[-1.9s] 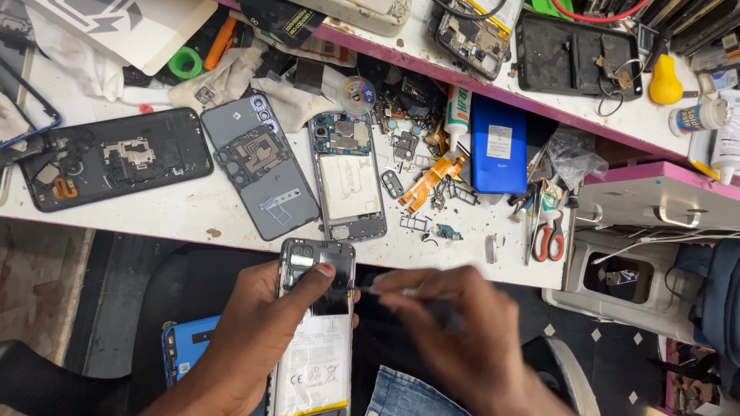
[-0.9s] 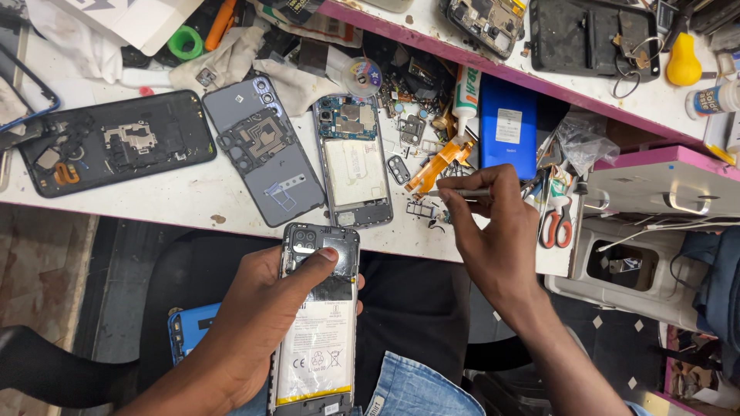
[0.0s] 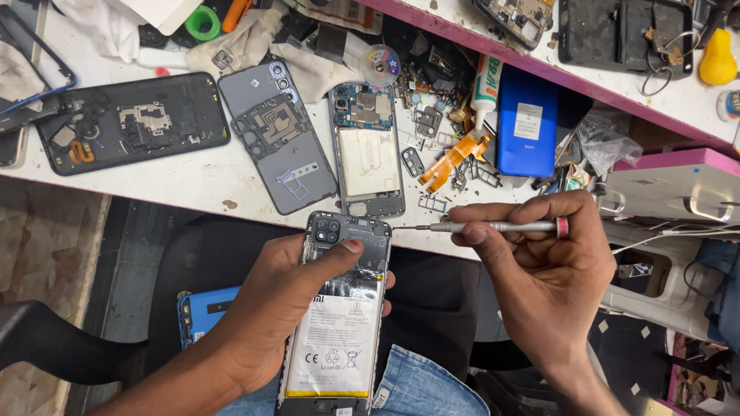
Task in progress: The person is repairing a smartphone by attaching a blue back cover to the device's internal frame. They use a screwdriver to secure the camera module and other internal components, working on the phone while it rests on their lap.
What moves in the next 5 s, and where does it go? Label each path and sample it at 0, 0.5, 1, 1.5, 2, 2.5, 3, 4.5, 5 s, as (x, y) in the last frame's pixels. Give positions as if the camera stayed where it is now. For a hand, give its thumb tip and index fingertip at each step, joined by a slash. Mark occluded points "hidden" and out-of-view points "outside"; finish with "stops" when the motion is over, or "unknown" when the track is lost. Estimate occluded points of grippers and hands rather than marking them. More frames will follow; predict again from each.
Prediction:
silver precision screwdriver with red cap: (483, 228) (481, 227) (476, 232) (479, 231) (478, 226) (478, 223) (478, 222) (480, 224) (460, 259)
left hand: (363, 239)/(375, 264) (362, 241)/(377, 264) (362, 243)/(376, 265) (360, 246)/(376, 263) (359, 246)/(375, 263) (361, 246)/(375, 263) (360, 244)/(377, 267) (360, 244)/(377, 261) (372, 262)/(377, 279)
right hand: (483, 222)/(521, 215) (478, 226)/(515, 216) (471, 230)/(508, 220) (474, 230)/(513, 218) (478, 222)/(514, 209) (478, 221)/(515, 208) (481, 217)/(512, 204) (480, 218)/(512, 208) (436, 268)/(482, 247)

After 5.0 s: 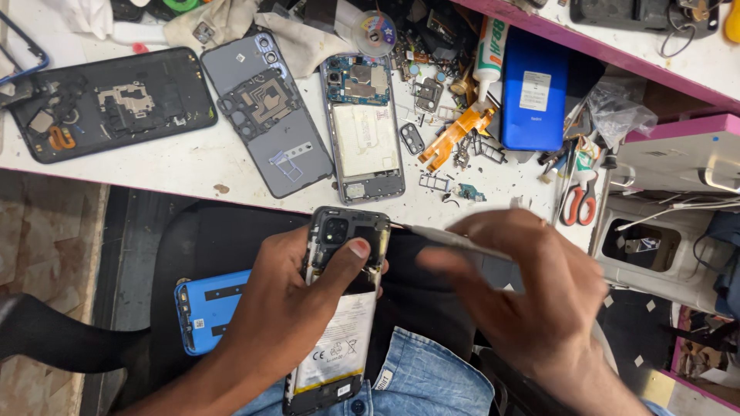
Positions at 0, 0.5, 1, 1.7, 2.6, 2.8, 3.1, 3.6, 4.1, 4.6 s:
silver precision screwdriver with red cap: (460, 243) (468, 226) (466, 226) (500, 166) (505, 171) (515, 188) (488, 206) (475, 209) (474, 212) (500, 238)
left hand: (367, 247)/(374, 264) (366, 243)/(374, 264) (364, 242)/(373, 262) (371, 249)/(375, 267) (368, 246)/(376, 269) (366, 242)/(377, 265) (367, 251)/(386, 263) (373, 258)/(387, 270) (379, 267)/(382, 280) (380, 261)/(378, 278)
right hand: (435, 252)/(483, 229) (443, 228)/(483, 201) (447, 238)/(479, 214) (481, 165)/(506, 161) (497, 166)/(524, 159) (516, 181)/(539, 176) (503, 191)/(516, 183) (490, 195)/(502, 187) (485, 199)/(502, 188) (498, 225)/(539, 216)

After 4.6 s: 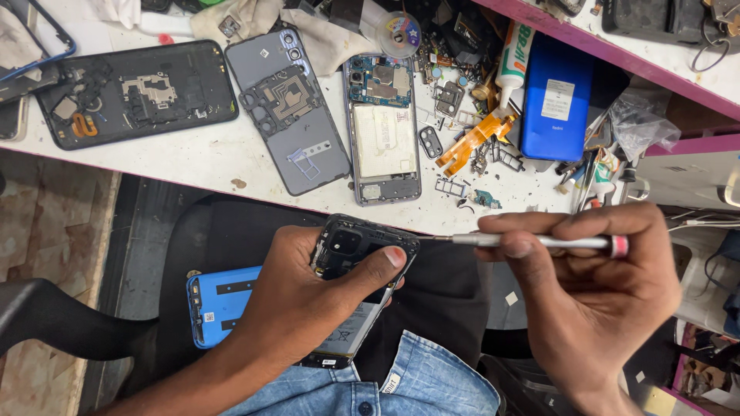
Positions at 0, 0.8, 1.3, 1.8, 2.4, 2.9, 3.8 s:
opened smartphone with white and yellow battery: (351, 292) (345, 296) (347, 296) (346, 295) (343, 297) (348, 310) (348, 300)
silver precision screwdriver with red cap: (523, 242) (497, 273) (494, 275) (494, 288) (465, 288) (469, 248) (505, 249)
left hand: (397, 259)/(393, 275) (391, 255)/(392, 269) (392, 256)/(393, 270) (389, 253)/(389, 268) (387, 250)/(387, 268) (391, 247)/(380, 272) (385, 238)/(384, 250)
right hand: (521, 228)/(564, 221) (492, 267)/(552, 272) (485, 269)/(542, 271) (481, 286)/(555, 284) (444, 287)/(474, 306) (439, 252)/(478, 224) (478, 241)/(530, 236)

